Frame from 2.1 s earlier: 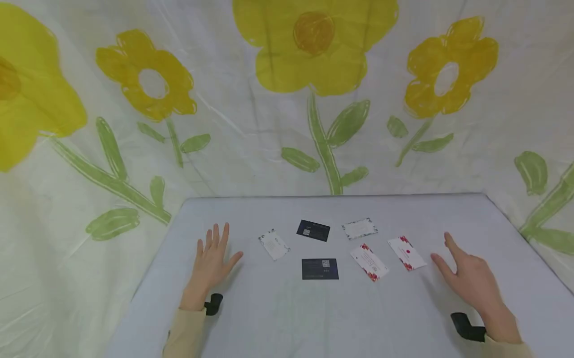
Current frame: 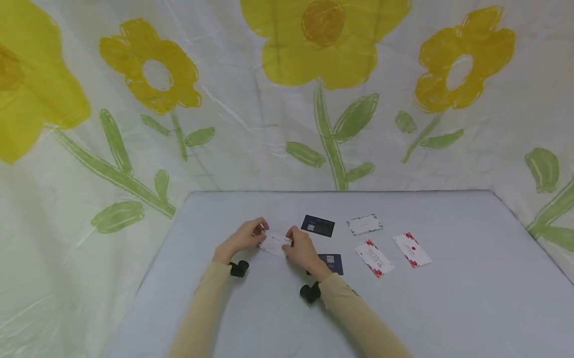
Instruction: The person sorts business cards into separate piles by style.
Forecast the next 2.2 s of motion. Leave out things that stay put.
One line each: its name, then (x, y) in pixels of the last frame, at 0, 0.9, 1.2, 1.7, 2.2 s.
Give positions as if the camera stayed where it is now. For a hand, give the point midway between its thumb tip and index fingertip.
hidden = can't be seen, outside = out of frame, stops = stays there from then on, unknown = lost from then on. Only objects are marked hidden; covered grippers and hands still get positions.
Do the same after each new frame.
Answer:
white business card with green leaf border: (275, 244) (276, 264) stops
left hand: (263, 233) (261, 258) (261, 259) (260, 259) (272, 245)
right hand: (282, 242) (284, 257) (285, 258) (285, 259) (298, 240)

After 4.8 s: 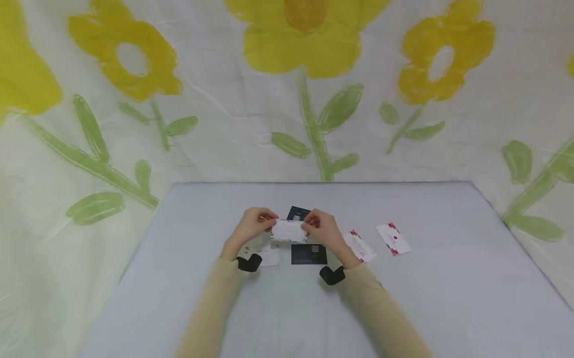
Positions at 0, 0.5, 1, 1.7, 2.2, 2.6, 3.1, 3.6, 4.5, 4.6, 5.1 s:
white business card with green leaf border: (289, 231) (257, 249) (255, 251) (256, 253) (258, 248) stops
left hand: (273, 220) (244, 244) (242, 249) (243, 247) (290, 247) (296, 253) (295, 247) (289, 248) (288, 249) (288, 243) (286, 210)
right hand: (300, 225) (272, 245) (269, 248) (273, 245) (311, 247) (315, 254) (318, 248) (311, 248) (311, 249) (312, 243) (311, 217)

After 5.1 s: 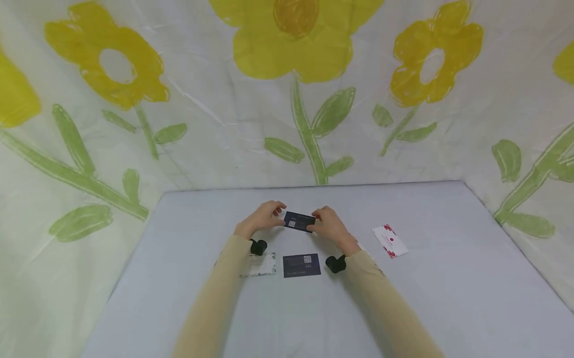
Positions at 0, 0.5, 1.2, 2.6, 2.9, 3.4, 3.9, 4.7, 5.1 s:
dark business card with QR code: (300, 222) (299, 221) (300, 220) (303, 253) (303, 263) stops
left hand: (281, 216) (288, 218) (286, 221) (286, 244) (284, 254) (285, 256) (287, 257) (344, 240) (347, 242)
right hand: (306, 221) (305, 223) (305, 225) (310, 243) (309, 253) (308, 256) (308, 258) (364, 259) (363, 263)

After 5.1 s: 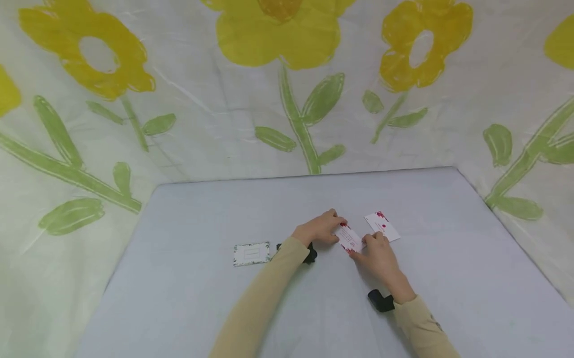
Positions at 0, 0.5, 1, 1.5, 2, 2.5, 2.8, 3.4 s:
white business card with red flowers: (349, 239) (347, 237) (343, 241) (343, 248) (342, 250) (342, 250) (348, 252) (348, 252)
left hand: (340, 231) (335, 228) (330, 233) (326, 244) (326, 245) (328, 241) (350, 220) (377, 216)
right hand: (355, 251) (354, 243) (355, 239) (351, 242) (350, 244) (352, 242) (377, 230) (388, 238)

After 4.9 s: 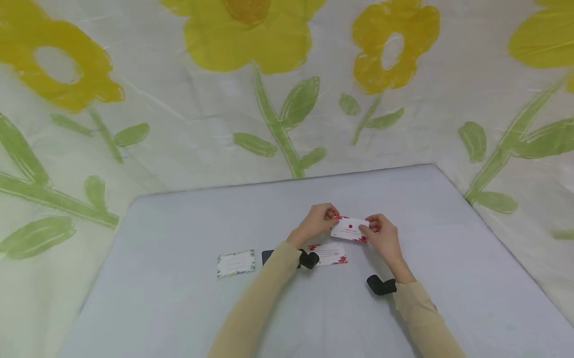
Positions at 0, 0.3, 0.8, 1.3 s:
white business card with red flowers and round logo: (350, 229) (333, 238) (328, 251) (328, 252)
left hand: (335, 219) (317, 231) (311, 245) (311, 247)
right hand: (360, 224) (344, 231) (337, 244) (335, 246)

